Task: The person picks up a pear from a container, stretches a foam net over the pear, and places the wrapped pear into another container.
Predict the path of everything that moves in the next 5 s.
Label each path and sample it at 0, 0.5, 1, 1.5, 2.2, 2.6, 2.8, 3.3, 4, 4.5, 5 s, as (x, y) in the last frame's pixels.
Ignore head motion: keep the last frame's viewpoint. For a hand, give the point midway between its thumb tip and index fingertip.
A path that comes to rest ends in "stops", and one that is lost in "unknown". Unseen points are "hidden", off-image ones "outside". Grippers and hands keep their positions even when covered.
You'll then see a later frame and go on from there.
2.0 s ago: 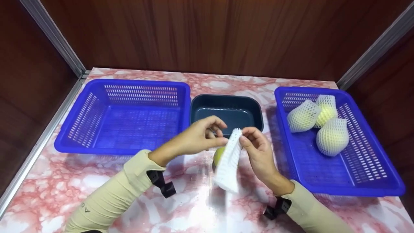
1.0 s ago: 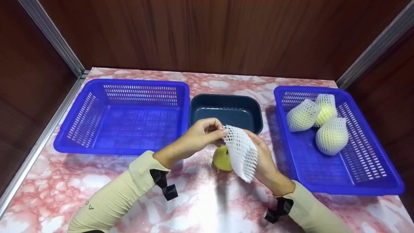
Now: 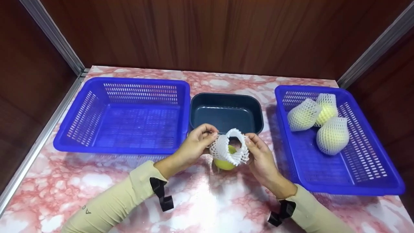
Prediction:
yellow-green pear: (225, 159) (225, 159) (225, 159) (225, 159) (225, 159) (225, 159) (225, 159) (225, 159) (228, 157) (229, 147) (232, 138)
white foam net sleeve: (229, 148) (228, 153) (230, 149) (228, 149) (226, 153) (226, 156) (226, 155) (226, 157) (227, 156) (229, 147) (232, 140)
left hand: (221, 133) (221, 146) (221, 147) (225, 152) (223, 157) (223, 157) (225, 152) (225, 155) (226, 155) (228, 145) (222, 136)
right hand: (248, 137) (244, 146) (241, 145) (240, 146) (234, 153) (233, 155) (233, 152) (233, 154) (233, 154) (237, 147) (244, 138)

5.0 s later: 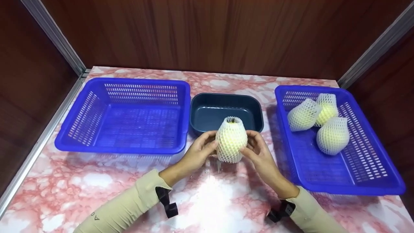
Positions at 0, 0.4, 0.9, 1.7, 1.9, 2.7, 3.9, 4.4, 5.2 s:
yellow-green pear: (232, 137) (232, 139) (232, 140) (232, 138) (231, 141) (231, 148) (255, 144) (286, 123) (315, 108)
white foam net sleeve: (232, 140) (232, 141) (232, 141) (232, 140) (231, 142) (230, 148) (257, 143) (288, 121) (316, 107)
left hand: (222, 136) (224, 140) (222, 141) (224, 140) (227, 142) (228, 146) (233, 134) (259, 148) (301, 165)
right hand: (244, 138) (245, 136) (245, 135) (247, 135) (241, 137) (237, 145) (263, 136) (293, 116) (319, 100)

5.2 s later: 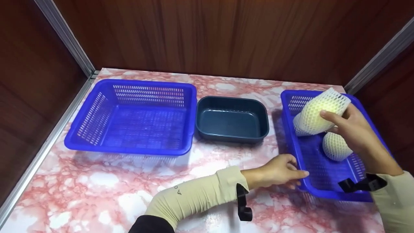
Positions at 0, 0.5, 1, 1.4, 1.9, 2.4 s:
yellow-green pear: (322, 113) (316, 133) (310, 144) (311, 144) stops
white foam net sleeve: (323, 112) (316, 131) (310, 141) (311, 142) (313, 143) (314, 144)
right hand: (326, 106) (315, 126) (311, 135) (317, 132) (317, 131) (321, 122)

